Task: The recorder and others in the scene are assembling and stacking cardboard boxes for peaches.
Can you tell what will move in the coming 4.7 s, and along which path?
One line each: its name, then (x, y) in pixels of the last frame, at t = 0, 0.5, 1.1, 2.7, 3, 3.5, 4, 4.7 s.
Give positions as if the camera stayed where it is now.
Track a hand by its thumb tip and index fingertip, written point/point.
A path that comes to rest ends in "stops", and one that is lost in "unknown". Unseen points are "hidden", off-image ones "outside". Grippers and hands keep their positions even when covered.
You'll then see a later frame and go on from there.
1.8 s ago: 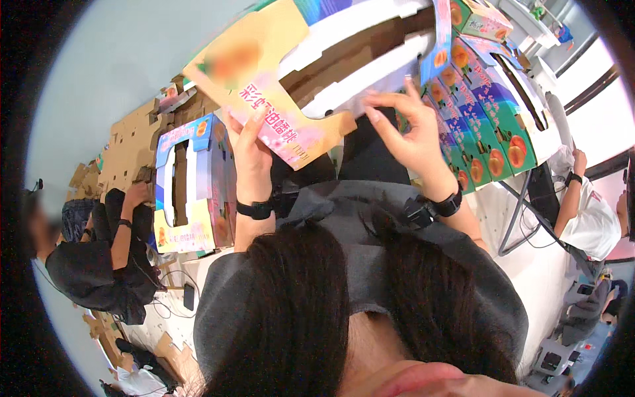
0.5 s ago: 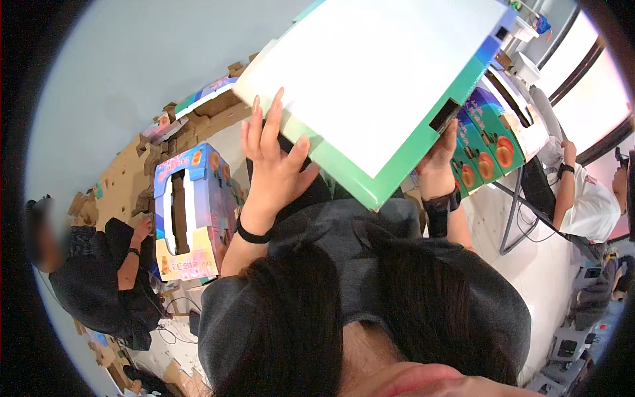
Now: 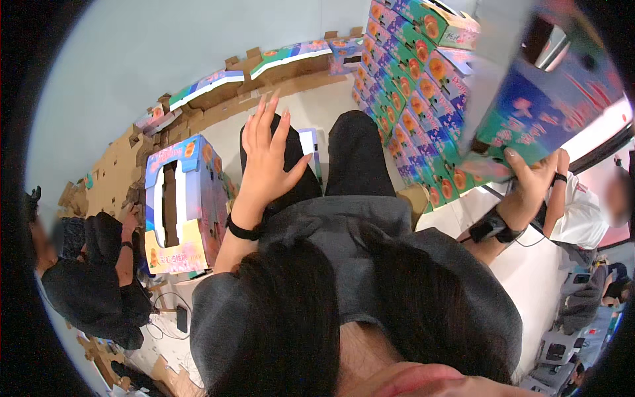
colorful peach cardboard box: (541, 84) (506, 83) (497, 117) stops
colorful peach cardboard box: hidden hidden (448, 256) (448, 256) (448, 256) (446, 254) (457, 246) (491, 272)
left hand: (308, 154)/(287, 107) (312, 159)/(303, 112) (307, 158)/(301, 118) (299, 144)/(298, 135) (298, 142)/(299, 133) (290, 134)/(291, 129) (279, 131)/(279, 127) (210, 148)/(207, 145)
right hand: (506, 149)/(529, 114) (520, 124)/(528, 86) (458, 197)/(459, 207) (435, 268)/(430, 269) (428, 263)/(424, 265) (445, 253)/(437, 250) (473, 253)/(461, 253) (506, 265)/(497, 273)

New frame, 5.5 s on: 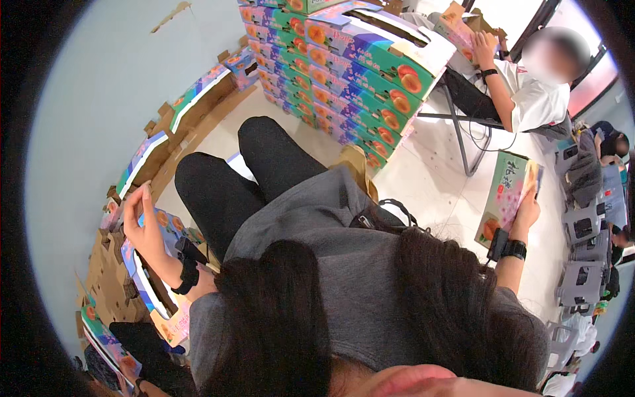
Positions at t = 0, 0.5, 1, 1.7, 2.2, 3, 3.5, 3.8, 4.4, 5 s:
colorful peach cardboard box: (508, 200) (567, 163) (389, 66) (246, 90) (224, 106) outside (384, 19) (371, 28) (383, 18) (383, 18)
colorful peach cardboard box: (154, 283) (154, 283) (154, 283) (154, 283) (154, 283) (154, 283) (154, 283) (163, 278) (164, 277) (165, 147)
left hand: (145, 194)/(145, 190) (245, 137)/(231, 98) (309, 103)/(283, 61) (205, 157)/(195, 136) (190, 176)/(182, 164) (127, 223)/(124, 192) (126, 251)/(125, 253) (152, 244)/(144, 254) (182, 256)/(154, 273) (218, 194)/(164, 157)
right hand: (535, 184)/(521, 198) (542, 172)/(542, 179) (413, 154)/(424, 128) (335, 145)/(330, 125) (284, 180)/(272, 130) (419, 25)/outside (405, 36)/(402, 7) (332, 35)/(327, 8) (200, 151)/(198, 147) (216, 162)/(199, 146)

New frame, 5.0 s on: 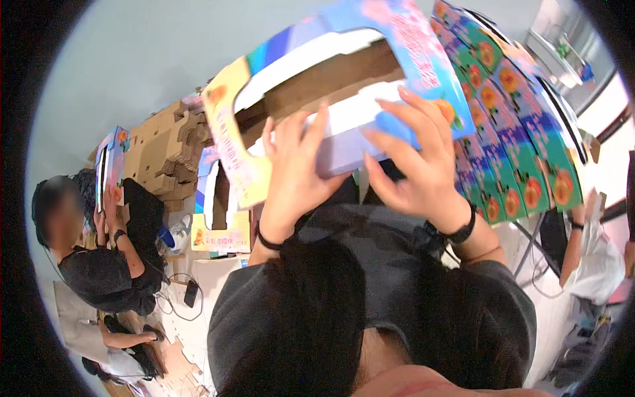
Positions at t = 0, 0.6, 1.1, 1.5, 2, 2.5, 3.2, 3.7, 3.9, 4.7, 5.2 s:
colorful peach cardboard box: (332, 99) (370, 156) (370, 155) (370, 156) (369, 155) (351, 152) (352, 151) (374, 160) (379, 160) (382, 164) (386, 166)
left hand: (343, 173)/(325, 106) (395, 212)/(390, 158) (393, 214)/(387, 169) (383, 203)/(375, 165) (372, 185)/(357, 169) (367, 184)/(348, 169) (371, 186)/(352, 169) (374, 197)/(364, 190) (374, 194)/(367, 190) (374, 196)/(366, 188) (374, 197)/(366, 193)
right hand: (380, 156)/(380, 133) (402, 177)/(420, 139) (387, 171)/(395, 166) (387, 172)/(400, 173) (395, 166)/(401, 162) (391, 101)/(405, 77) (391, 107)/(408, 88) (463, 111)/(469, 116) (471, 108)/(476, 118) (449, 109)/(464, 126) (455, 117)/(460, 140)

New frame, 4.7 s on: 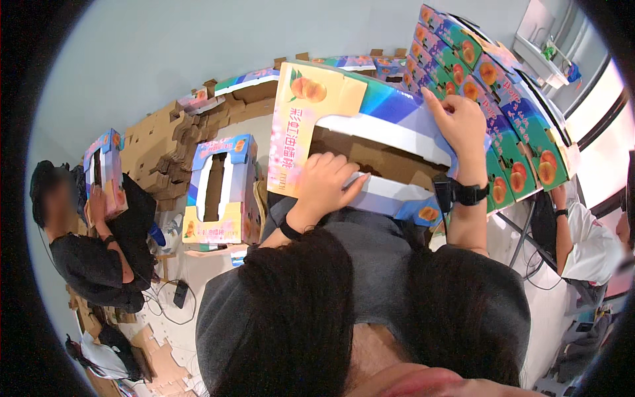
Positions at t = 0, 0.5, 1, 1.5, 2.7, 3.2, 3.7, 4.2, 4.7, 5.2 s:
colorful peach cardboard box: (369, 144) (372, 145) (373, 146) (378, 140) (371, 142) (373, 138) (380, 136) stops
right hand: (429, 93)/(445, 111) (434, 98)/(442, 123) (431, 88)/(441, 109) (377, 67)/(391, 61) (351, 86)/(358, 69) (353, 75)/(350, 68) (385, 189)/(380, 176) (378, 189)/(391, 179) (382, 199)/(394, 185) (404, 217)/(408, 197)

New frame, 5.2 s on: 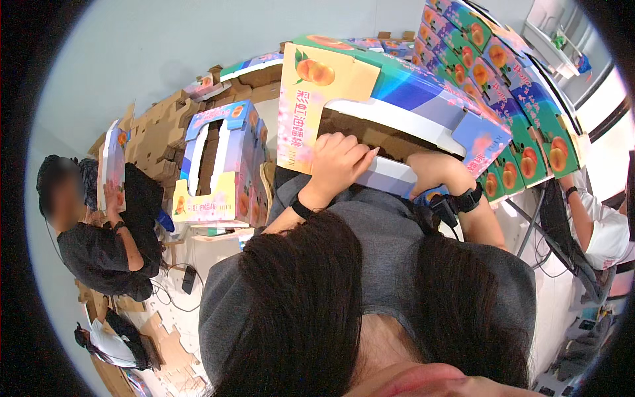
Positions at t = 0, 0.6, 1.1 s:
left hand: (373, 151)/(364, 153) (320, 137)/(232, 99) (305, 134)/(288, 99)
right hand: (414, 199)/(417, 178) (432, 171)/(429, 151) (415, 171)/(416, 145)

